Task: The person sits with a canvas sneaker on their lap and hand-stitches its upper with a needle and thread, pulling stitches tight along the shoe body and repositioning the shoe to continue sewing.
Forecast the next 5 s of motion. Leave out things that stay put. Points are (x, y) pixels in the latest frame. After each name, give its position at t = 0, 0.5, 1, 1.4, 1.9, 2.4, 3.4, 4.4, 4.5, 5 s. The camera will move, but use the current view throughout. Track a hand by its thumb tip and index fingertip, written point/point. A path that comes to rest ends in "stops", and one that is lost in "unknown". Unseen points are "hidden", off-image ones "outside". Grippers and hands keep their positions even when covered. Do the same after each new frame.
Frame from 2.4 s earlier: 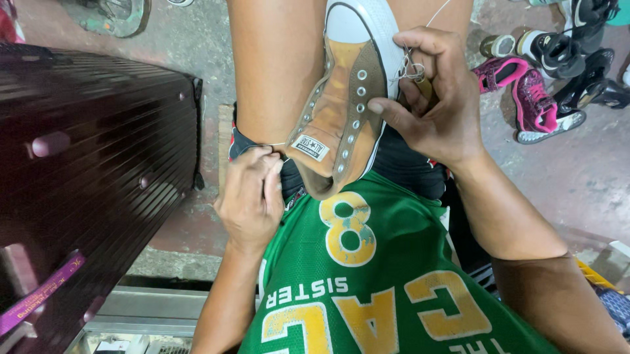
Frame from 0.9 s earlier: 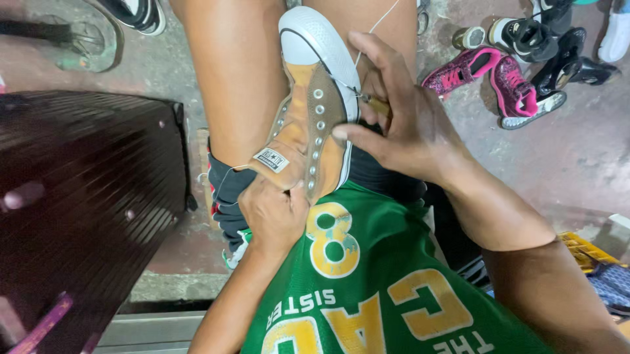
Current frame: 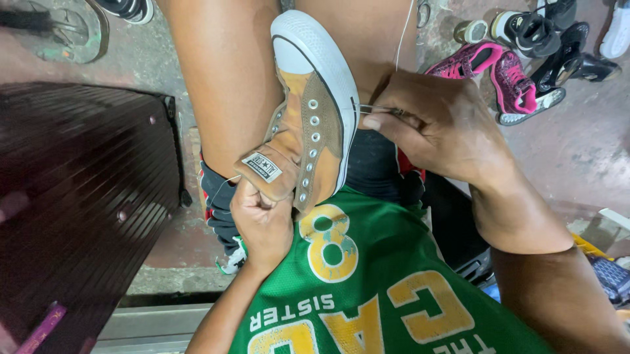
tan canvas sneaker: (307, 116) (308, 118) (303, 124) (296, 107) (307, 117) (310, 114) (302, 125) (307, 100) (304, 98) (297, 99)
stitching awl with brass-colored handle: (396, 113) (396, 93) (331, 106) (317, 74) (523, 5) (408, 132) (377, 117) hidden hidden hidden
white sewing thread: (399, 59) (369, 35) outside outside (405, 64) (223, 177) stops
left hand: (286, 183)/(282, 177) (299, 186)/(302, 167) (303, 178)/(300, 159) (301, 173)/(298, 152) (272, 176)/(292, 172) (233, 165)/(295, 100) (270, 204)/(300, 184) (323, 175)/(311, 179) (323, 175)/(306, 181) (319, 168)/(307, 172)
right hand: (369, 122)/(387, 115) (365, 96)/(369, 105) (298, 87)/(316, 93) (293, 53)/(308, 64) outside/(524, 3) (388, 116)/(377, 94) (386, 122)/(362, 93) (350, 100)/(347, 79) (357, 99)/(352, 71) (355, 86)/(340, 68)

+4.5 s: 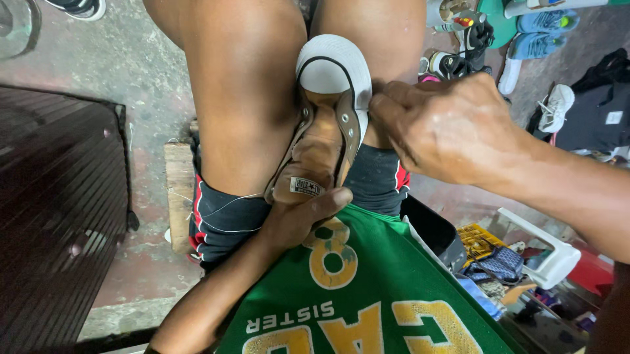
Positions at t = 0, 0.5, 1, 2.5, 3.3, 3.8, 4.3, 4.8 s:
tan canvas sneaker: (326, 123) (321, 124) (323, 131) (319, 140) (316, 150) (314, 149) (310, 140) (312, 137)
white sewing thread: (236, 199) (236, 199) (237, 199) (236, 185) (232, 195) stops
left hand: (345, 196)/(325, 201) (342, 189)/(328, 193) (319, 195)/(313, 210) (313, 209)/(320, 204) (322, 171)/(324, 168) (323, 167)/(326, 161) (310, 198)/(310, 203) (318, 201)/(315, 204)
right hand: (385, 128)/(380, 104) (379, 116)/(367, 100) (377, 124)/(381, 115) (413, 147)/(408, 141) (425, 150)/(427, 145) (419, 148)/(414, 138) (416, 147)/(413, 129) (397, 133)/(436, 127)

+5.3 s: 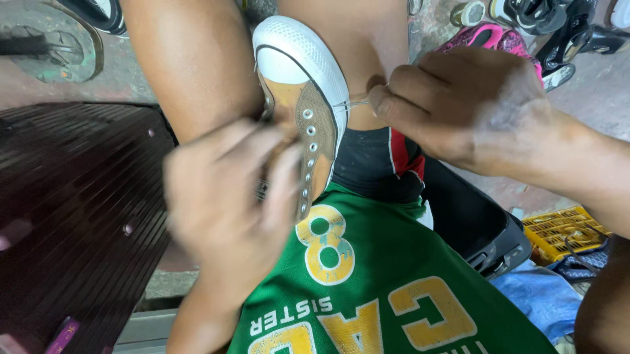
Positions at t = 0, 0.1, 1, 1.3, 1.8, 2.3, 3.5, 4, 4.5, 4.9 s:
tan canvas sneaker: (307, 113) (310, 90) (319, 97) (321, 100) (321, 100) (312, 112) (315, 115) (313, 106) (314, 110) (316, 113)
stitching awl with brass-colored handle: (366, 100) (368, 104) (374, 103) (378, 108) (416, 123) (417, 105) (384, 99) (370, 117) (377, 127) (382, 135)
white sewing thread: (349, 103) (352, 106) (372, 99) (377, 96) (376, 101) (374, 96) (359, 98) (328, 127) (352, 142) (350, 137)
left hand: (288, 147)/(271, 132) (334, 126)/(324, 104) (350, 110)/(341, 88) (350, 115)/(344, 84) (349, 112)/(344, 78) (339, 124)/(327, 81) (305, 105)/(295, 78) (360, 145)/(328, 46) (376, 163)/(302, 35) (377, 152)/(310, 34)
right hand: (411, 110)/(386, 93) (397, 117)/(392, 103) (396, 105)/(410, 109) (405, 106)/(421, 116) (404, 113)/(398, 135) (437, 123)/(436, 103) (354, 121)/(362, 86) (344, 129)/(348, 117) (560, 32)/(545, 18) (381, 146)/(377, 101)

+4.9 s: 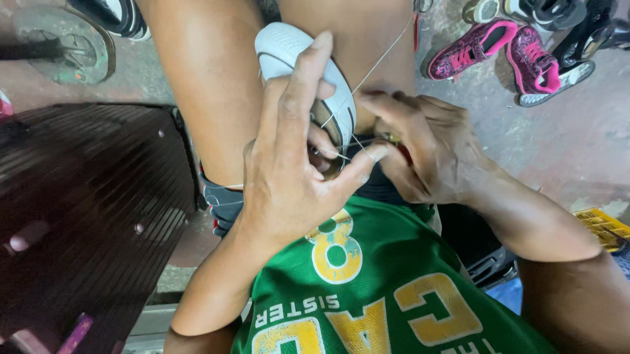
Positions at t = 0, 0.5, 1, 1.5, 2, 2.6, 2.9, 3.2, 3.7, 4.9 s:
tan canvas sneaker: (323, 118) (302, 131) (301, 135) (301, 134) (300, 130) (301, 129) (301, 120) (306, 117) (305, 121) (301, 126)
stitching awl with brass-colored handle: (389, 138) (389, 97) (376, 99) (377, 100) (371, 103) (370, 105) (368, 110) (376, 112) (389, 116) (305, 114)
white sewing thread: (356, 141) (365, 89) (363, 102) (364, 104) (244, 216) (356, 81) (361, 72) (377, 61) (358, 110) outside
left hand: (383, 156)/(316, 40) (254, 210)/(230, 181) (253, 204)/(240, 204) (251, 199)/(240, 198) (211, 243)/(210, 276) (296, 197)/(291, 180) (285, 183)/(282, 181) (283, 185)/(280, 188) (288, 189)/(279, 180) (306, 188)/(291, 160)
right hand: (387, 149)/(384, 104) (359, 125)/(378, 52) (324, 110)/(348, 61) (326, 111)/(346, 59) (327, 109)/(347, 65) (322, 112)/(339, 63) (330, 137)/(346, 50) (377, 155)/(371, 60) (362, 129)/(370, 110) (277, 103)/(299, 104)

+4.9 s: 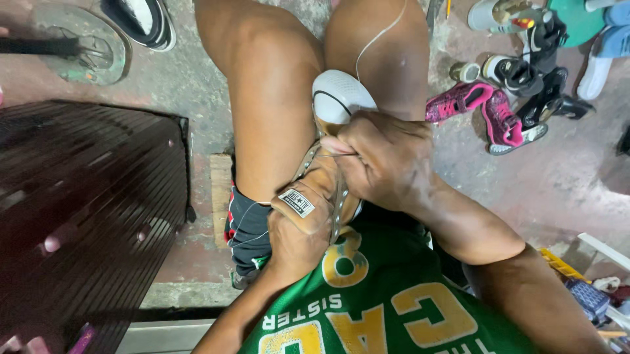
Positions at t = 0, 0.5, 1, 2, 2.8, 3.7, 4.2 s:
tan canvas sneaker: (327, 157) (334, 153) (332, 152) (337, 157) (339, 144) (336, 139) (341, 158)
stitching awl with brass-colored handle: (354, 154) (452, 113) (533, 79) (401, 156) hidden hidden (421, 144)
white sewing thread: (374, 39) (360, 37) (402, 125) (417, 135) (417, 135) (256, 207) (256, 227)
left hand: (324, 213)/(315, 187) (315, 221)/(320, 205) (237, 177)/(317, 138) (270, 195)/(331, 138) (325, 202)/(326, 208) (323, 190)/(325, 198) (227, 238)/(237, 245)
right hand: (331, 142)/(351, 146) (371, 81)/(378, 102) (583, 69)/(540, 89) (405, 157)/(388, 138) (383, 151)/(380, 140) (364, 145)/(372, 121) (402, 145)/(403, 135)

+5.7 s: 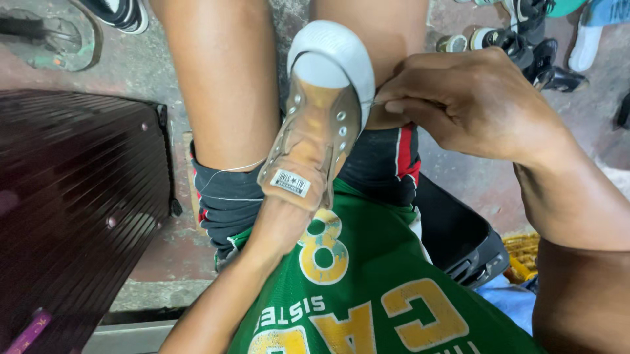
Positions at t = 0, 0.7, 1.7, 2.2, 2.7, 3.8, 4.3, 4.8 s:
tan canvas sneaker: (321, 118) (315, 136) (317, 138) (315, 126) (314, 123) (342, 98) (344, 98) (331, 100)
stitching awl with brass-colored handle: (384, 104) hidden hidden hidden hidden (385, 107) (388, 107) (417, 88)
white sewing thread: (241, 168) (243, 171) (241, 171) (236, 172) (236, 173) (368, 107) (370, 105) (378, 92)
left hand: (313, 183)/(312, 189) (318, 145)/(317, 153) (313, 150)/(314, 163) (311, 162)/(312, 176) (310, 185)/(311, 190) (367, 109)/(361, 78) (367, 105)/(359, 77) (352, 109)/(339, 72)
right hand: (396, 107)/(387, 95) (414, 121)/(392, 114) (416, 130)/(407, 123) (413, 131)/(396, 112) (396, 122)/(382, 105) (408, 119)/(393, 99) (401, 117)/(395, 109) (452, 95)/(425, 72)

